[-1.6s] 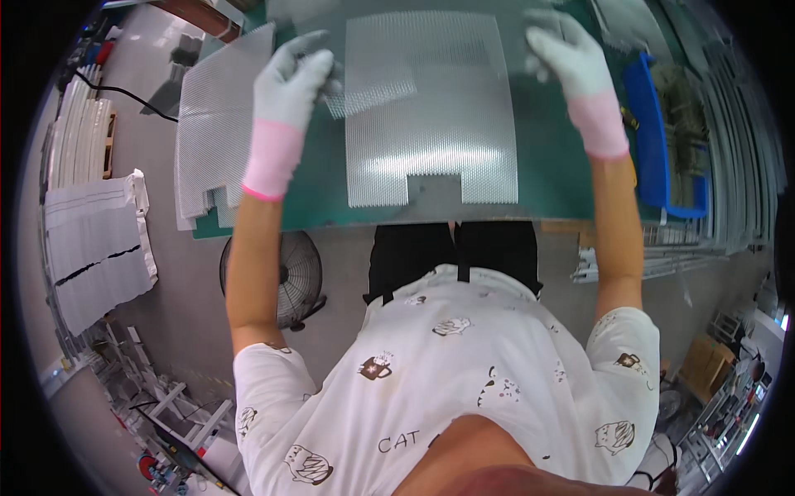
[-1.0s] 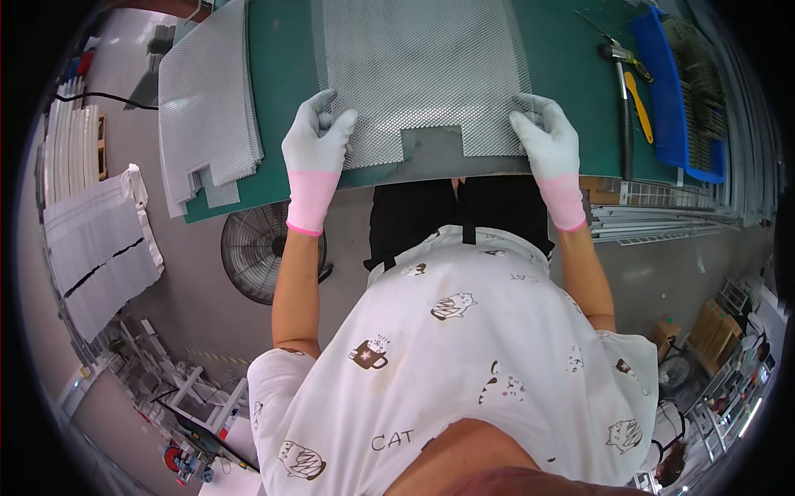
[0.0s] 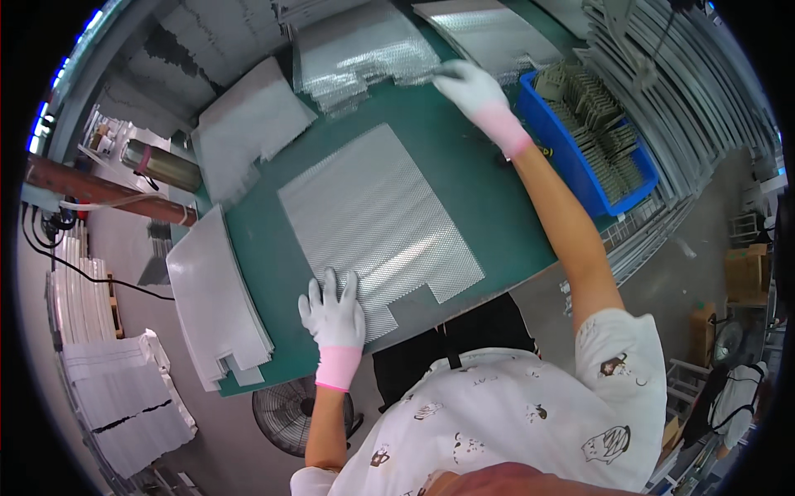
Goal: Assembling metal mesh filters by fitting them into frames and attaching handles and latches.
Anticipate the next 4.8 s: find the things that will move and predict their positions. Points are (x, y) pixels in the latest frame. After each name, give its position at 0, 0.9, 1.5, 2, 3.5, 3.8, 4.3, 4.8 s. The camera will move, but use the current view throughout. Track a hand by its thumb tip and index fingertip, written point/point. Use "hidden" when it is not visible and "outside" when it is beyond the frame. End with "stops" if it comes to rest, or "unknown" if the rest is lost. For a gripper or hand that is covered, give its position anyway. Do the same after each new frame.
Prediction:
shiny coarse metal mesh sheet: (364, 52) (330, 22) (370, 217) (299, 124) (384, 221) stops
left hand: (352, 304)/(350, 275) (358, 295)/(333, 267) (315, 249)/(294, 233) (192, 207)/(184, 181) (336, 251)/(309, 236) (345, 253)/(316, 239) (352, 249)/(345, 228) (360, 244)/(368, 233)
right hand: (437, 86)/(441, 78) outside (471, 195)/(464, 176) (415, 38)/(414, 40) (432, 178)/(430, 147) (435, 188)/(435, 156) (435, 187)/(431, 165) (298, 101)/(299, 97)

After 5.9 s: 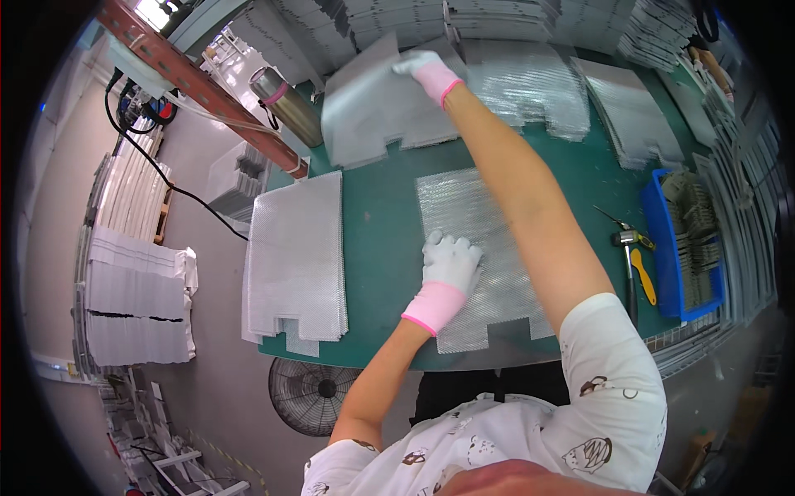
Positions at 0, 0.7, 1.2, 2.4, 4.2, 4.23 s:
fine gray metal mesh sheet: (370, 99) (373, 58) (408, 199) (488, 255) stops
notched diamond metal mesh sheet: (630, 112) (630, 112) (630, 112) (630, 112) (628, 65) (615, 65)
left hand: (468, 269)/(467, 261) (375, 228)/(372, 214) (292, 230)/(307, 195) (442, 291)/(411, 266) (440, 274)/(454, 261) (440, 272)/(454, 258)
right hand: (385, 72)/(391, 68) (415, 34)/(410, 27) (505, 143)/(488, 128) (549, 278)/(555, 256) (634, 99)/(658, 102) (617, 114)/(649, 112)

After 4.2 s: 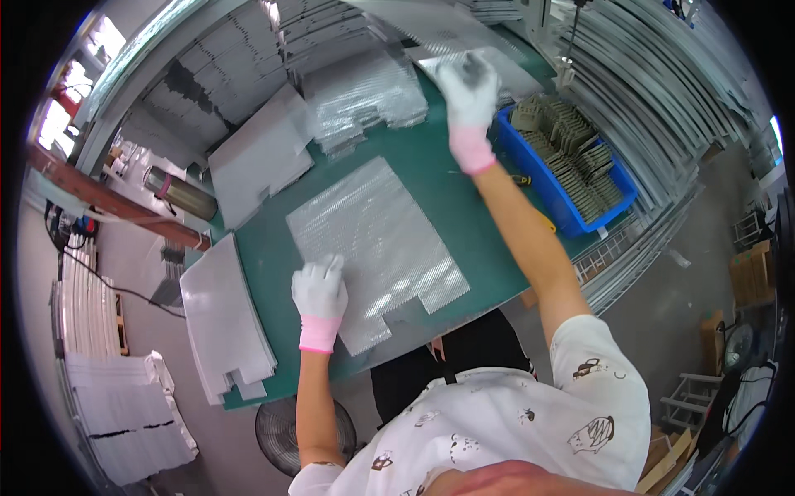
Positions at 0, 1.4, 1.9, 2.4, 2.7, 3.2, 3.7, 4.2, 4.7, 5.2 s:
notched diamond metal mesh sheet: (435, 31) (372, 251) (372, 249) (377, 224) (386, 238) (398, 271) (407, 291) (406, 293) (405, 291) (407, 284)
beige plastic latch handle: hidden hidden hidden hidden hidden (502, 304) (463, 352) (457, 348) stops
left hand: (333, 278)/(340, 262) (357, 299)/(312, 283) (356, 294)/(306, 280) (396, 303)/(375, 261) (368, 304)/(377, 271) (413, 325)/(396, 290) (430, 356)/(431, 350) (423, 352)/(409, 342) (459, 394)/(460, 389) (462, 309)/(456, 304)
right hand: (438, 73)/(475, 56) (443, 257)/(451, 229) (412, 335)/(394, 282) (423, 310)/(394, 278) (528, 94)/(526, 94) (532, 298)/(511, 277) (467, 351)/(464, 343) (465, 340)/(459, 338) (458, 342)/(450, 338) (453, 343)/(449, 339)

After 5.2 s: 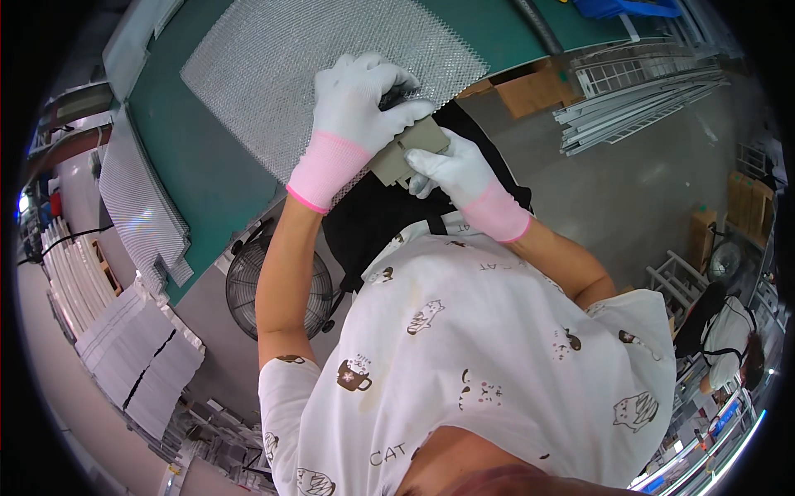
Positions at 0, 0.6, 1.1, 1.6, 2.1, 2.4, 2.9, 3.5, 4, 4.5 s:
notched diamond metal mesh sheet: (329, 74) (345, 92) (359, 104) (356, 94) (287, 14) stops
beige plastic latch handle: (407, 151) (419, 148) (434, 149) (431, 139) (315, 66) stops
bendable aluminum frame strip: hidden hidden hidden hidden hidden hidden (646, 98) (531, 98) (333, 461) (491, 149)
left hand: (419, 99)/(409, 92) (369, 112)/(356, 63) (396, 132)/(382, 75) (396, 136)/(383, 76) (271, 58)/(280, 15) (283, 108)/(267, 64) (325, 168)/(315, 121) (294, 227)/(291, 161) (122, 387)/(111, 385) (190, 108)/(216, 101)
right hand: (409, 151)/(406, 148) (426, 148)/(415, 156) (446, 141)/(430, 152) (435, 136)/(424, 149) (579, 104)/(579, 100) (606, 116)/(606, 112) (632, 95)/(625, 77) (492, 140)/(490, 130) unknown

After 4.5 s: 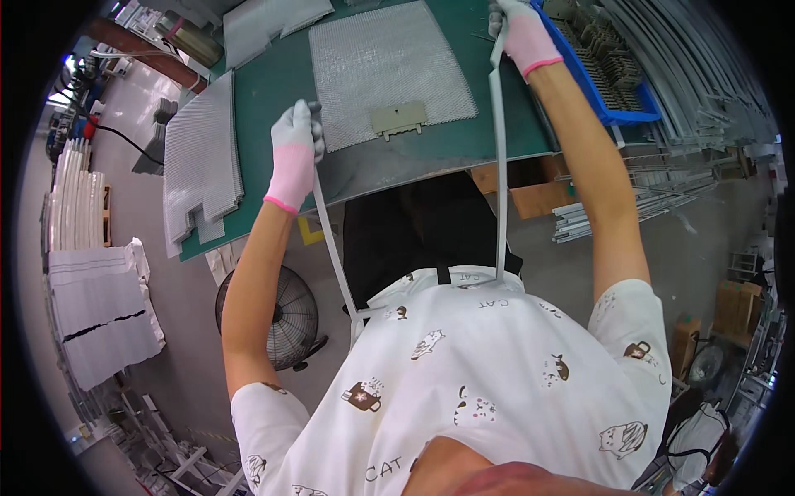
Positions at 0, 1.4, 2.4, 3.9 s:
left hand: (303, 101)/(320, 109) (306, 132)/(317, 140) (313, 140)/(318, 143) (303, 138)/(312, 146)
right hand: outside/(493, 1) (469, 102)/(477, 97) stops

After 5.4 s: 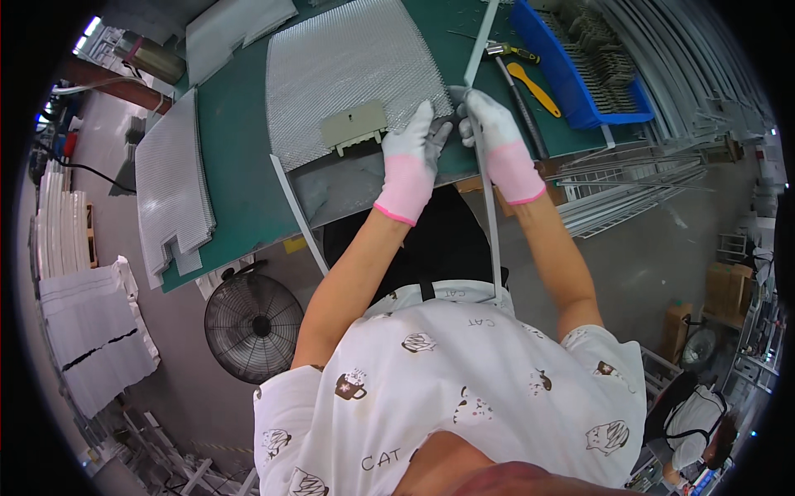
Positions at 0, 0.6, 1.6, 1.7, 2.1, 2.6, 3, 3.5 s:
beige plastic latch handle: (354, 125) (353, 126) (351, 128) (351, 125) (368, 125) (374, 135) (367, 136) (363, 146)
left hand: (427, 104)/(424, 100) (427, 105)/(424, 102) (422, 104)/(426, 105) (427, 104)/(431, 108) (287, 142)/(256, 136) (297, 146)/(300, 141) (292, 132)/(297, 133) (286, 151)/(288, 155)
right hand: (472, 89)/(452, 94) (455, 97)/(446, 100) (436, 95)/(431, 100) (432, 91)/(427, 95) (436, 89)/(427, 88) (436, 105)/(431, 93) (431, 105)/(420, 97) (418, 108)/(419, 96)

